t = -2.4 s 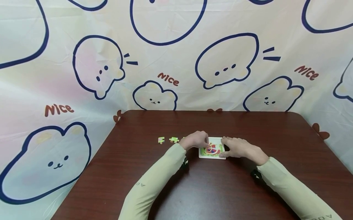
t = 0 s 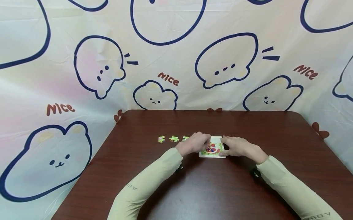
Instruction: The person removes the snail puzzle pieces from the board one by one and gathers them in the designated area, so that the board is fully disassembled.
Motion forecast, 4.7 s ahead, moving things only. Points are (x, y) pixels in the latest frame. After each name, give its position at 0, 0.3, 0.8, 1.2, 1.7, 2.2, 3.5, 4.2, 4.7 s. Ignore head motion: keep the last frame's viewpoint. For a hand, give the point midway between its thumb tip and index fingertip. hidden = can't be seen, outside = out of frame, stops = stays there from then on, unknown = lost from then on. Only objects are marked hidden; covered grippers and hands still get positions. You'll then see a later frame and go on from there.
green and red puzzle edge piece: (208, 147) (208, 147) (202, 143) (187, 142) (174, 145) (167, 148) (162, 148) stops
left hand: (204, 146) (204, 145) (199, 140) (188, 140) (173, 142) (166, 146) (168, 142) (191, 137) (203, 138)

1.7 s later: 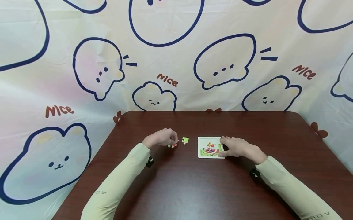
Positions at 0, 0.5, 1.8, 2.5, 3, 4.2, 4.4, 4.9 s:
green and red puzzle edge piece: (173, 145) (166, 149) (161, 149) stops
left hand: (172, 143) (165, 147) (167, 143) (190, 138) (202, 138) (207, 146) (208, 147) (209, 143)

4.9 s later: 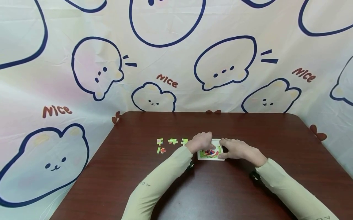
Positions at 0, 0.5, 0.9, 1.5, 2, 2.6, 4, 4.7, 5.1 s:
multicolored puzzle center piece: (211, 150) (212, 150) (213, 148) (209, 148) (198, 147) (183, 147) (173, 151) stops
left hand: (209, 144) (212, 146) (212, 150) (207, 146) (196, 144) (182, 143) (171, 148) (171, 147) (175, 144)

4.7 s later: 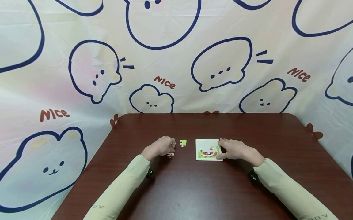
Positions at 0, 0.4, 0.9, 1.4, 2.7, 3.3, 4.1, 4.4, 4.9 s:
mostly green puzzle edge piece: (216, 149) (216, 149) (216, 149) (216, 149) (216, 149) (216, 149) (214, 148) (212, 147) (199, 147)
left hand: (169, 149) (173, 145) (189, 144) (204, 146) (210, 151) (211, 148) (208, 145) (205, 144) (193, 144)

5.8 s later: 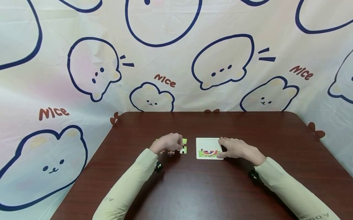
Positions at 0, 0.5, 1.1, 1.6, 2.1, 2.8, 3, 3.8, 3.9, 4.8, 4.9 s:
left hand: (178, 148) (179, 149) (178, 149) (187, 144) (196, 145) (201, 151) (202, 153) (202, 154) (202, 154) (202, 151) (202, 151)

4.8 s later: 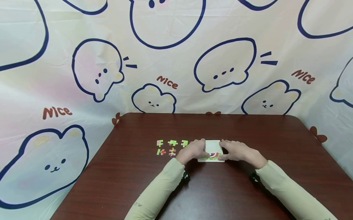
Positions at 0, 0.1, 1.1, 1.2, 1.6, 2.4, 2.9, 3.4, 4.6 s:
green puzzle corner piece: (205, 157) (205, 157) (204, 156) (203, 155) (194, 153) (179, 153) (164, 156) (157, 163) (157, 164)
left hand: (203, 153) (203, 153) (202, 151) (202, 150) (193, 148) (178, 149) (163, 151) (157, 158) (162, 154)

